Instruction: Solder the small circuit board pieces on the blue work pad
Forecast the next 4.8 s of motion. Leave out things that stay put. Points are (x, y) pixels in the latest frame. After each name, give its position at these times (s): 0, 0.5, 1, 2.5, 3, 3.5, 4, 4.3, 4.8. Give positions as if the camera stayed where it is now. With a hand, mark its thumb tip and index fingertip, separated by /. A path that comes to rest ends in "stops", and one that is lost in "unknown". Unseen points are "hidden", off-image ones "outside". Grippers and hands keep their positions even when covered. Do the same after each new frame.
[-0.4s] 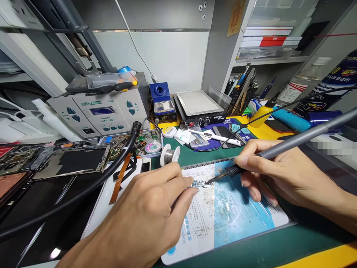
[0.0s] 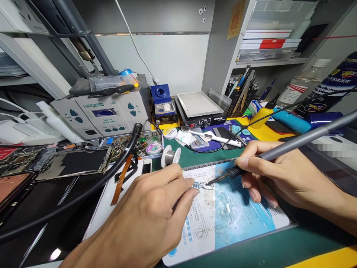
gray soldering iron: (273, 153) (273, 154) (274, 157) (274, 159) (273, 163) stops
right hand: (236, 169)/(247, 172) (235, 171)/(246, 173) (236, 176)/(246, 175) (236, 166)/(246, 176) (236, 170)/(244, 179) (238, 174)/(246, 182) (238, 174)/(248, 182) (239, 174)/(247, 180) (238, 169)/(244, 178)

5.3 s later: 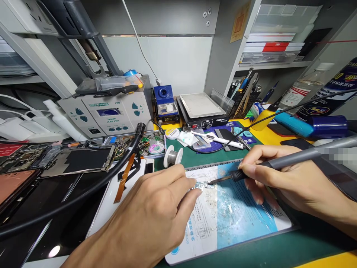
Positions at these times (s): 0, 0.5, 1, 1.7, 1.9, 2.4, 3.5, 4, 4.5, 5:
gray soldering iron: (276, 164) (278, 166) (278, 163) (278, 165) (278, 165) (278, 162) (279, 168) (278, 164) (280, 153) (278, 157)
right hand: (239, 165)/(247, 179) (240, 175)/(248, 182) (240, 167)/(248, 179) (240, 171)/(251, 182) (237, 168)/(246, 179) (240, 166)/(248, 179) (240, 172)/(248, 181) (242, 166)/(251, 177) (244, 159)/(247, 164) (241, 164)/(244, 169)

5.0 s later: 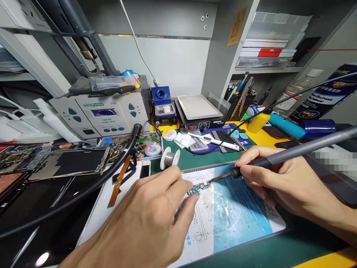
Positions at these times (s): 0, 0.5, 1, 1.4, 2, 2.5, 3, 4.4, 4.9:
gray soldering iron: (273, 159) (273, 161) (270, 156) (271, 155) (270, 157) (271, 156) (271, 156) (270, 161) (280, 147)
right hand: (238, 166)/(240, 171) (236, 168)/(239, 172) (236, 163)/(243, 174) (234, 161)/(242, 174) (236, 161)/(244, 174) (236, 160)/(244, 173) (236, 162)/(244, 173) (237, 162)/(244, 173) (242, 155)/(251, 163)

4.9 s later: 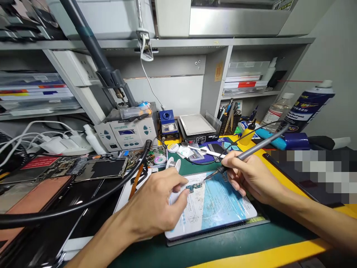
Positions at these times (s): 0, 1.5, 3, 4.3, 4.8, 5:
round desoldering wick spool: (160, 159) hidden hidden (175, 172) (177, 174) (177, 176)
right hand: (221, 161)/(229, 167) (219, 155)/(214, 158) (220, 156)/(228, 167) (221, 156)/(230, 165) (221, 157)/(228, 166) (220, 157)/(225, 166)

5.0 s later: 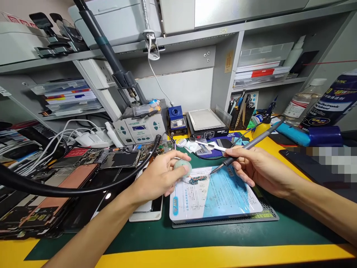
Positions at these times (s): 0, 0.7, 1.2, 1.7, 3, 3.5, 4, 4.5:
right hand: (225, 151)/(231, 160) (222, 155)/(228, 161) (219, 161)/(224, 164) (218, 160)/(224, 165) (217, 164)/(223, 166) stops

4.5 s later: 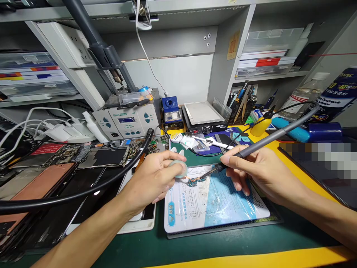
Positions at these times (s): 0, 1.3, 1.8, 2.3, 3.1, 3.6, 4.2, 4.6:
round desoldering wick spool: (178, 168) (185, 186) (186, 188) (186, 187) (186, 179) (188, 180) (187, 182) (187, 183)
left hand: (186, 166)/(185, 162) (175, 189)/(186, 187) (175, 188)/(189, 187) (176, 188)/(187, 189) (178, 182)/(187, 180) (179, 182)/(188, 181) (179, 183)/(188, 183) (179, 184)/(186, 185)
right hand: (219, 163)/(225, 165) (223, 157)/(229, 164) (219, 163)/(224, 165) (220, 163)/(226, 167) (220, 163)/(225, 167) (219, 162)/(227, 167) (222, 156)/(227, 165) (220, 162)/(226, 167)

